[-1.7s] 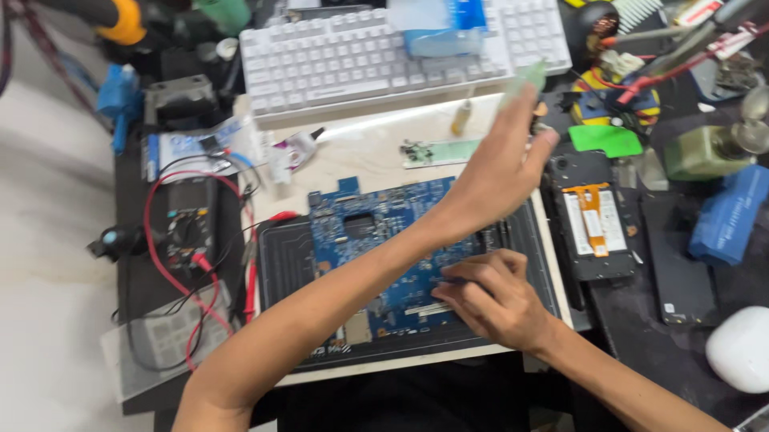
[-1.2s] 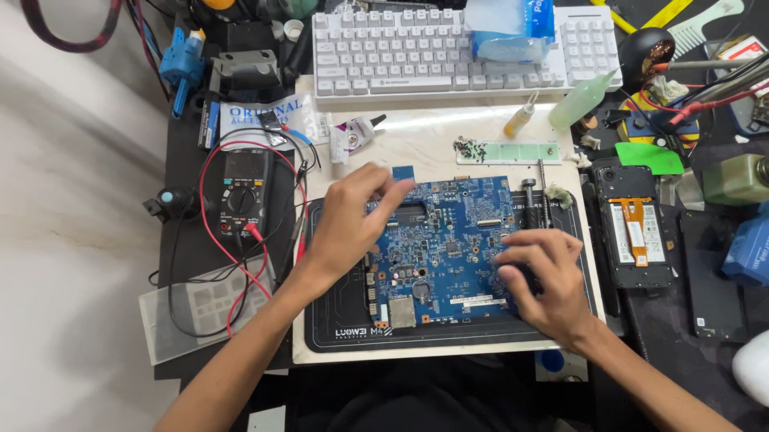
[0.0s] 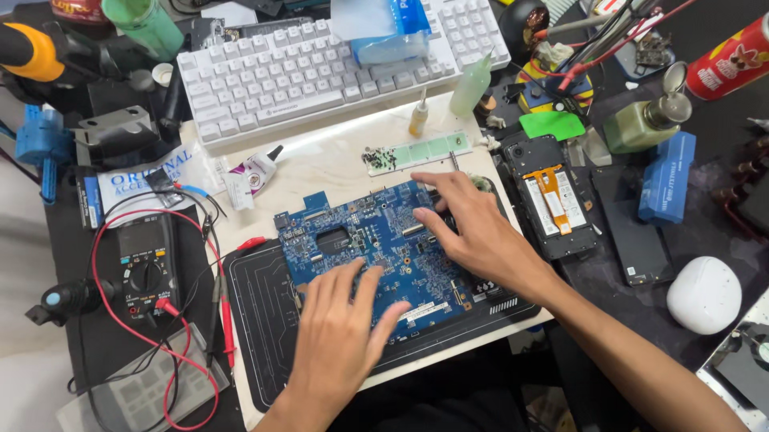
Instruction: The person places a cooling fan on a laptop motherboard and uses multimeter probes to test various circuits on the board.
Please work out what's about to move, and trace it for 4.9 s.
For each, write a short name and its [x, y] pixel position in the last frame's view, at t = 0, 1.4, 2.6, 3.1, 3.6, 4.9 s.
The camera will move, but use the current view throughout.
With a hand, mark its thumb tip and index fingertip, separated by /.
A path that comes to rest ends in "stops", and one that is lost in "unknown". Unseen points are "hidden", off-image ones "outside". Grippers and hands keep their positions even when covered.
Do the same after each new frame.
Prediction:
blue laptop motherboard: [375, 264] [223, 326] [367, 277] stops
black cooling fan with copper heat pipe: hidden hidden outside outside [716, 306] [412, 231]
left hand: [404, 304]/[374, 266] [139, 381]/[131, 330] [412, 316]/[398, 261] [546, 376]/[546, 318] [515, 358]/[519, 309] [345, 315]/[344, 270]
right hand: [419, 215]/[418, 175] [472, 156]/[444, 156] outside [747, 402]/outside [614, 281]/[660, 170] [446, 237]/[410, 205]

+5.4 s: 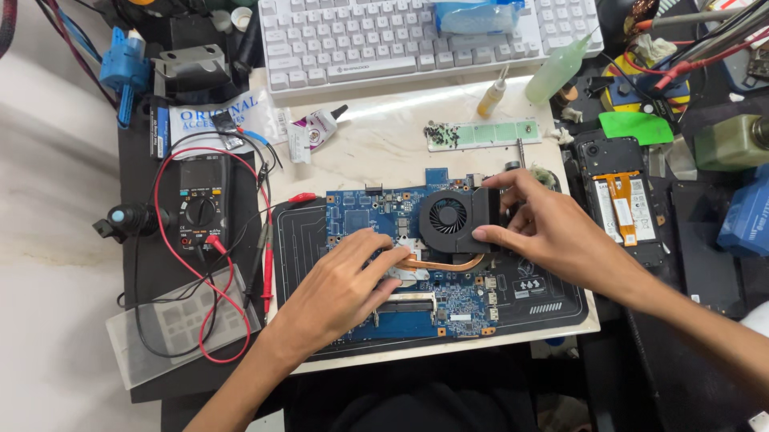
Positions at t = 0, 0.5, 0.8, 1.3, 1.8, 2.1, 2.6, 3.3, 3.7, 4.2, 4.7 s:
black cooling fan with copper heat pipe: [454, 222] [452, 222] [455, 214] [463, 207] stops
black screwdriver with blue cap: hidden hidden hidden hidden hidden hidden outside outside outside [595, 256] [501, 254]
left hand: [396, 284]/[401, 248] [396, 284]/[400, 252] [416, 278]/[426, 245] [625, 359]/[643, 343] outside outside outside outside [674, 299]/[683, 302] [426, 267]/[426, 229] [421, 275]/[421, 245]
right hand: [476, 236]/[485, 187] [473, 236]/[482, 182] [487, 230]/[501, 179] outside outside outside outside outside outside [575, 260]/[605, 222] [498, 265]/[541, 248]

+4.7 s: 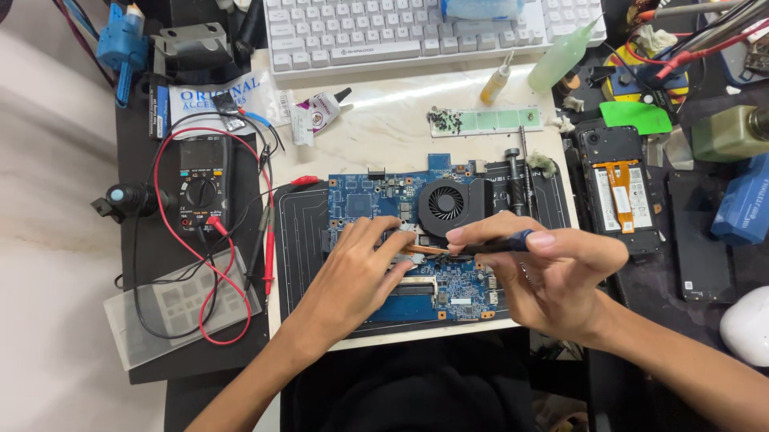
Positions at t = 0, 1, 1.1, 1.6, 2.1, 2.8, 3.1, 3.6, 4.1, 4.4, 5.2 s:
black screwdriver with blue cap: [490, 245] [472, 257] [463, 251] [471, 270] [454, 273] [476, 274] [465, 264] [461, 269] [457, 283] [442, 250] [410, 250]
left hand: [408, 266]/[408, 235] [412, 259]/[411, 238] [411, 258]/[410, 236] [413, 260]/[411, 242] [446, 288]/[431, 237] [449, 281]/[453, 253] [449, 275]/[455, 253] [445, 276]/[461, 257] [438, 296]/[462, 234] [402, 276]/[410, 241] [379, 259]/[390, 247]
right hand: [487, 255]/[532, 238] [457, 270]/[487, 245] [471, 270]/[485, 253] [476, 277]/[479, 267] [459, 283]/[475, 259] [459, 295]/[484, 273] [469, 276]/[487, 262] [462, 287]/[491, 267] [465, 272]/[454, 263] [446, 272]/[458, 249] [423, 271]/[419, 254]

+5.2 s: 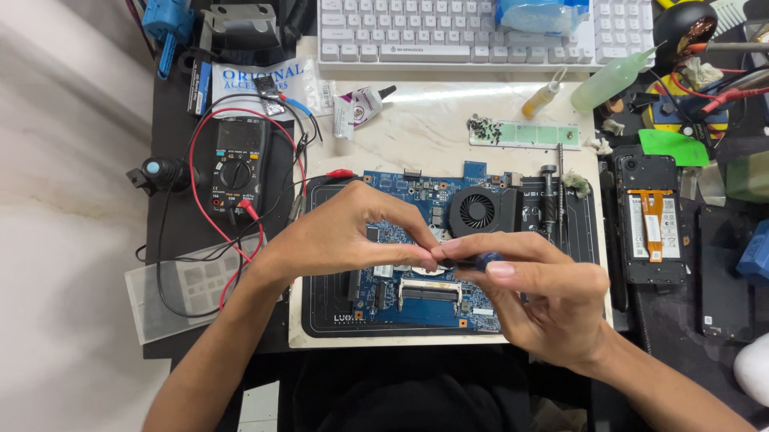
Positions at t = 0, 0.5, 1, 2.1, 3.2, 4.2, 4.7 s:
black screwdriver with blue cap: [469, 260] [464, 270] [438, 269] [426, 267] [411, 256] [402, 264] [434, 277]
left hand: [429, 265]/[438, 255] [422, 268]/[434, 252] [418, 280]/[436, 255] [414, 281]/[432, 258] [408, 266]/[443, 247] [392, 263]/[438, 249] [406, 277]/[442, 259]
right hand: [472, 282]/[485, 265] [470, 285]/[472, 278] [434, 296]/[441, 272] [441, 296]/[458, 267] [436, 285]/[446, 261] [428, 301]/[444, 282] [422, 308]/[448, 279]

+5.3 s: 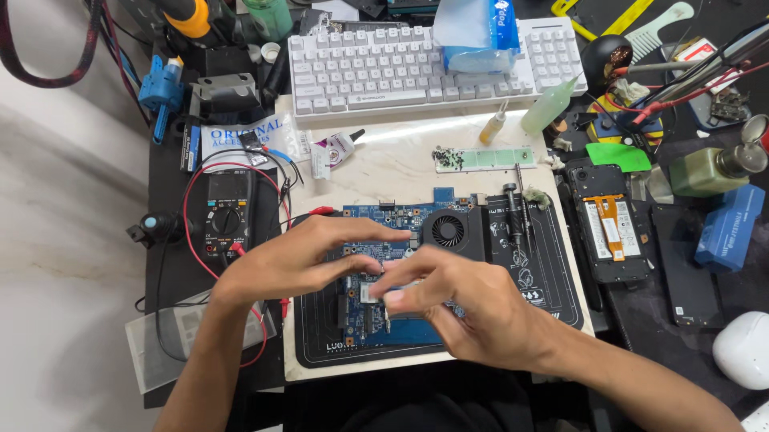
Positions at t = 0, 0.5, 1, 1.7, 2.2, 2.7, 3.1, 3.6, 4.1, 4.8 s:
blue laptop motherboard: [417, 276] [417, 276] [417, 276] [417, 276] [422, 273] [420, 274] [424, 280] [432, 302] stops
black cooling fan with copper heat pipe: [453, 234] [453, 234] [453, 234] [453, 234] [462, 237] [461, 240] [476, 259] [501, 305] [503, 315] [510, 313]
black screwdriver with blue cap: [384, 296] [385, 290] [391, 308] [686, 221] [689, 239] [655, 234] stops
left hand: [372, 271]/[405, 238] [387, 258]/[403, 231] [393, 267]/[404, 235] [441, 230]/[425, 201] [463, 231]/[440, 188] [462, 226]/[443, 180] [471, 241]/[465, 189] [490, 305]/[484, 239] [494, 316]/[489, 250] [498, 317]/[494, 248]
right hand: [399, 311]/[399, 292] [400, 314]/[400, 294] [405, 313]/[395, 305] [666, 186]/[675, 159] [670, 196]/[669, 173] [631, 199]/[639, 166] [525, 239]/[528, 217] [520, 301]/[527, 280] [518, 309]/[526, 286] [522, 308]/[536, 275]

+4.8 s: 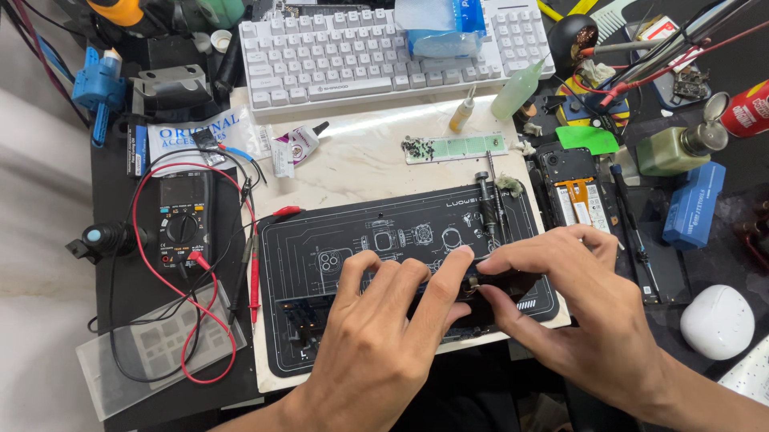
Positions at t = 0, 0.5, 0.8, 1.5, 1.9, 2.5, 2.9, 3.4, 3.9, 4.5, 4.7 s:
blue laptop motherboard: [402, 306] [392, 286] [295, 211] [400, 260] [367, 267] [387, 265] [374, 271] stops
black cooling fan with copper heat pipe: [478, 307] [460, 278] [306, 199] [329, 189] [325, 209] [352, 229] stops
bunch of red and black probe leads: [238, 160] [238, 160] [238, 160] [238, 160] [238, 160] [238, 160] [238, 160] [238, 160] [222, 160] [231, 155] [196, 171]
left hand: [466, 313]/[459, 243] [446, 271]/[436, 209] [291, 225]/[253, 153] [285, 167]/[269, 103] [273, 214]/[285, 181] [295, 254]/[302, 224] [246, 251]/[237, 221] [62, 257]/[55, 239] [77, 256]/[64, 238] [88, 272]/[110, 249] [95, 280]/[126, 270]
right hand: [491, 301]/[503, 267] [476, 257]/[515, 179] [464, 208]/[477, 165] [391, 263]/[331, 267] [447, 229]/[420, 224] [476, 255]/[468, 237] [441, 237]/[440, 209] [188, 187]/[181, 176] [192, 180]/[171, 152] [169, 159]/[174, 149] [129, 138]/[125, 129]

